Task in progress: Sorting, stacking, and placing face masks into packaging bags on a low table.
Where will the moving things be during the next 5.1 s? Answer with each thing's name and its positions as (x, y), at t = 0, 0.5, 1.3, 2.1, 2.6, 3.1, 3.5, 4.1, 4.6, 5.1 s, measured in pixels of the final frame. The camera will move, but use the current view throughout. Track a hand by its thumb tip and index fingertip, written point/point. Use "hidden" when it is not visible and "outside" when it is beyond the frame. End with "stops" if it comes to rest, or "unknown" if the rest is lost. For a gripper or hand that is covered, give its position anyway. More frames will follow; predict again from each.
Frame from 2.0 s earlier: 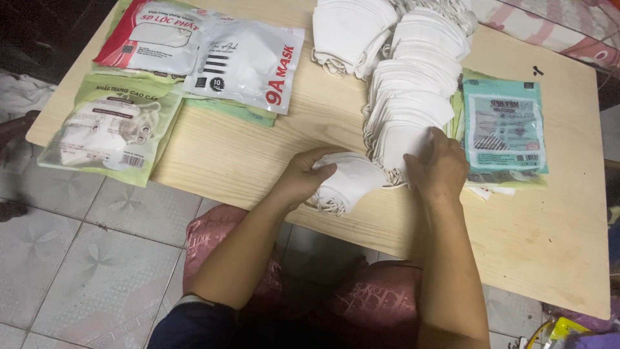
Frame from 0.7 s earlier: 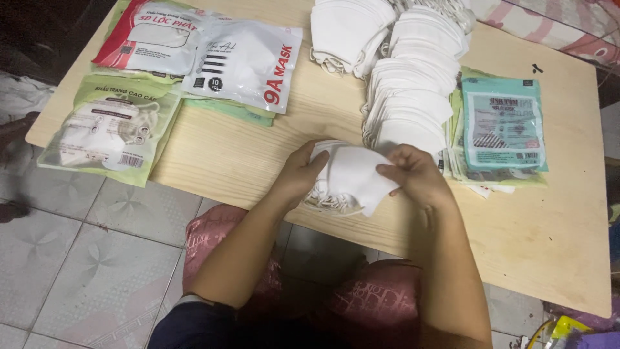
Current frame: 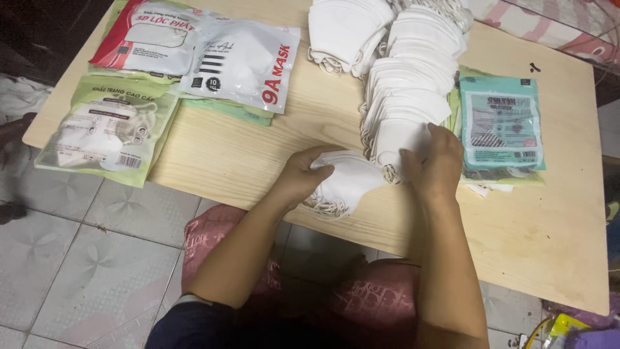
stack of white face masks: (344, 181) (342, 181) (328, 175) (344, 179) (340, 175) (339, 175) (336, 172) (342, 166) (344, 178) (344, 176)
white folded face mask: (403, 144) (404, 146) (359, 168) (349, 177) (346, 172) hidden hidden hidden hidden hidden
white folded face mask: hidden hidden (408, 139) (403, 146) (410, 137) (346, 171) hidden hidden hidden hidden
left hand: (332, 169)/(339, 151) (331, 171)/(338, 150) (320, 153)/(323, 140) (331, 168)/(337, 148) (326, 161)/(328, 142) (330, 158)/(326, 140) (322, 154)/(308, 122) (308, 131)/(325, 137) (317, 142)/(323, 128) (317, 145)/(327, 129)
right hand: (404, 153)/(430, 125) (405, 157)/(432, 134) (368, 162)/(372, 155) (411, 155)/(437, 130) (445, 135)/(449, 135) (368, 160)/(368, 157) (365, 175)/(353, 142) (343, 199)/(358, 171) (349, 194)/(356, 161) (349, 192)/(348, 174)

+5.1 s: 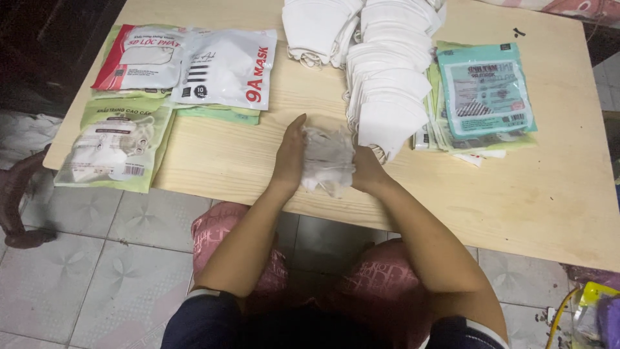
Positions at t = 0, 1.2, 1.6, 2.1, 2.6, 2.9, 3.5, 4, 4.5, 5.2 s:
stack of white face masks: (326, 159) (330, 155) (313, 158) (308, 178) (306, 179) (309, 178) stops
left hand: (293, 130)/(304, 116) (322, 153)/(319, 136) (280, 125)/(287, 113) (284, 124)/(301, 149) (285, 124)/(298, 150) (288, 124)/(302, 147) stops
right hand: (335, 175)/(334, 159) (339, 164)/(341, 147) (313, 167)/(321, 150) (322, 183)/(318, 164) (319, 185)/(315, 163) (325, 178)/(318, 173) (324, 174)/(322, 150) (316, 190)/(312, 172) (317, 185)/(312, 172) (315, 183)/(311, 165)

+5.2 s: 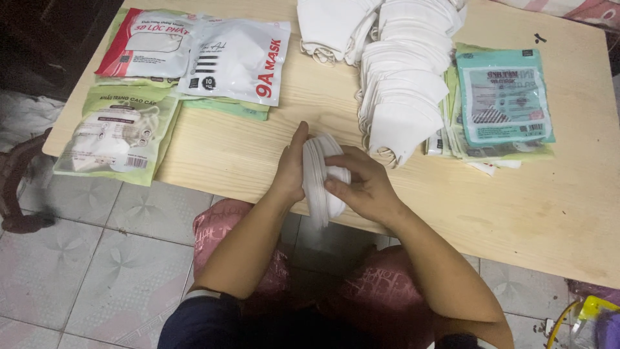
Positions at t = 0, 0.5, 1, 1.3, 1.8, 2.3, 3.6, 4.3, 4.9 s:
stack of white face masks: (324, 178) (324, 178) (324, 178) (324, 178) (325, 178) (325, 177) (334, 154) (345, 147) (314, 111)
left hand: (301, 119)/(315, 142) (302, 121)/(319, 141) (304, 120)/(319, 140) (303, 119)/(319, 141) (304, 120)/(317, 137) (303, 121)/(318, 137) (317, 129)/(288, 108) (332, 173)/(327, 143) (314, 143)/(309, 123)
right hand: (326, 184)/(323, 165) (327, 182)/(323, 161) (323, 191)/(324, 161) (332, 176)/(328, 148) (329, 184)/(325, 160) (319, 189)/(322, 161) (351, 163)/(357, 133) (358, 165)/(363, 142) (478, 137)/(482, 114)

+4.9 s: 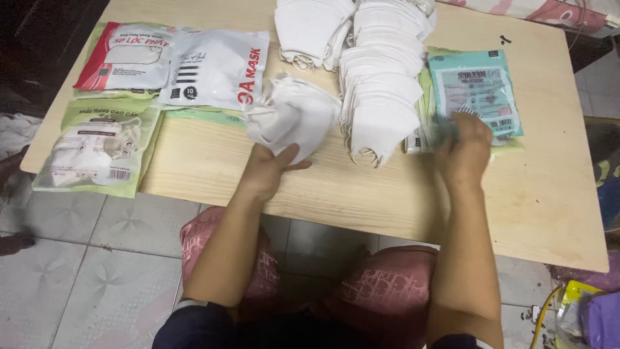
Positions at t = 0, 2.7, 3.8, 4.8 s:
stack of white face masks: (294, 116) (309, 127) (384, 129) (320, 162)
teal mask packaging bag: (474, 95) (296, 182) (283, 157) (262, 173)
left hand: (294, 147)/(289, 128) (300, 165)/(297, 142) (320, 203)/(310, 170) (299, 166)/(290, 148)

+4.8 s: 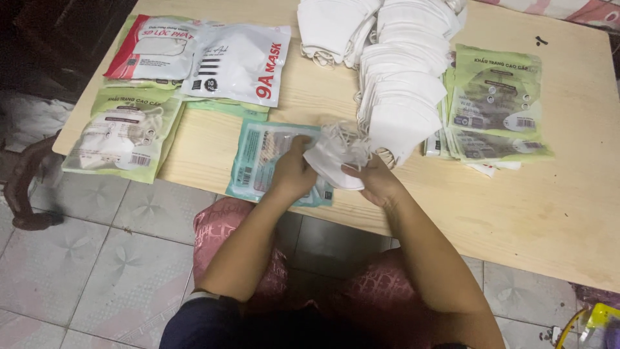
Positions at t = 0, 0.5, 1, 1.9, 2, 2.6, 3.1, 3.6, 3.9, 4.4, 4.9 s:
stack of white face masks: (338, 157) (331, 161) (331, 179) (327, 201) (327, 205) (341, 165) (341, 181) (373, 151) (373, 148) (342, 151) (320, 135)
teal mask packaging bag: (279, 165) (279, 158) (289, 168) (324, 196) (329, 201) (349, 153) (344, 174) (380, 141) (381, 137) (347, 142) (318, 122)
left hand: (316, 161)/(308, 142) (299, 152)/(295, 129) (326, 169)/(327, 137) (340, 177)/(327, 145) (333, 179)/(321, 155) (301, 144)/(312, 148) (307, 146)/(311, 150) (320, 163)/(321, 148) (319, 160)/(324, 157) (326, 172)/(323, 161) (307, 156)/(301, 148)
right hand: (344, 171)/(346, 150) (348, 170)/(353, 151) (325, 176)/(326, 166) (349, 158)/(348, 153) (353, 155)/(351, 152) (367, 152)/(373, 136) (368, 152)/(373, 142) (416, 132)/(419, 125) (419, 129)/(422, 124) (373, 160)/(375, 145) (363, 182)/(365, 182)

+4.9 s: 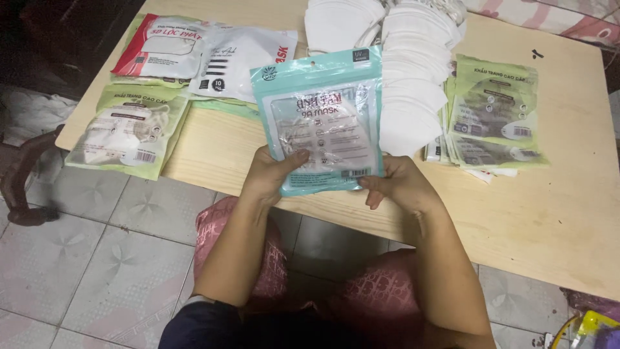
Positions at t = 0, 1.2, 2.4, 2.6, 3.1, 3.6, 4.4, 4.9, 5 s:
teal mask packaging bag: (321, 123) outside (159, 38) stops
white folded face mask: (409, 132) (409, 132) (409, 132) (409, 132) (409, 132) (395, 132) (337, 139) (332, 140) (330, 139)
left hand: (308, 156)/(302, 148) (132, 45)/outside (168, 82)/(176, 42) (229, 102)/(243, 65) (337, 155)/(344, 134) (339, 147)/(343, 136) (342, 138)/(349, 137) (332, 133)/(343, 136) (332, 132)/(342, 135)
right hand: (362, 183)/(364, 182) (364, 167)/(355, 150) (362, 182)/(356, 161) (397, 149)/(400, 138) (404, 142)/(422, 118) (403, 144)/(418, 124) (370, 148)/(377, 134) (395, 141)/(417, 112) (393, 141)/(415, 115)

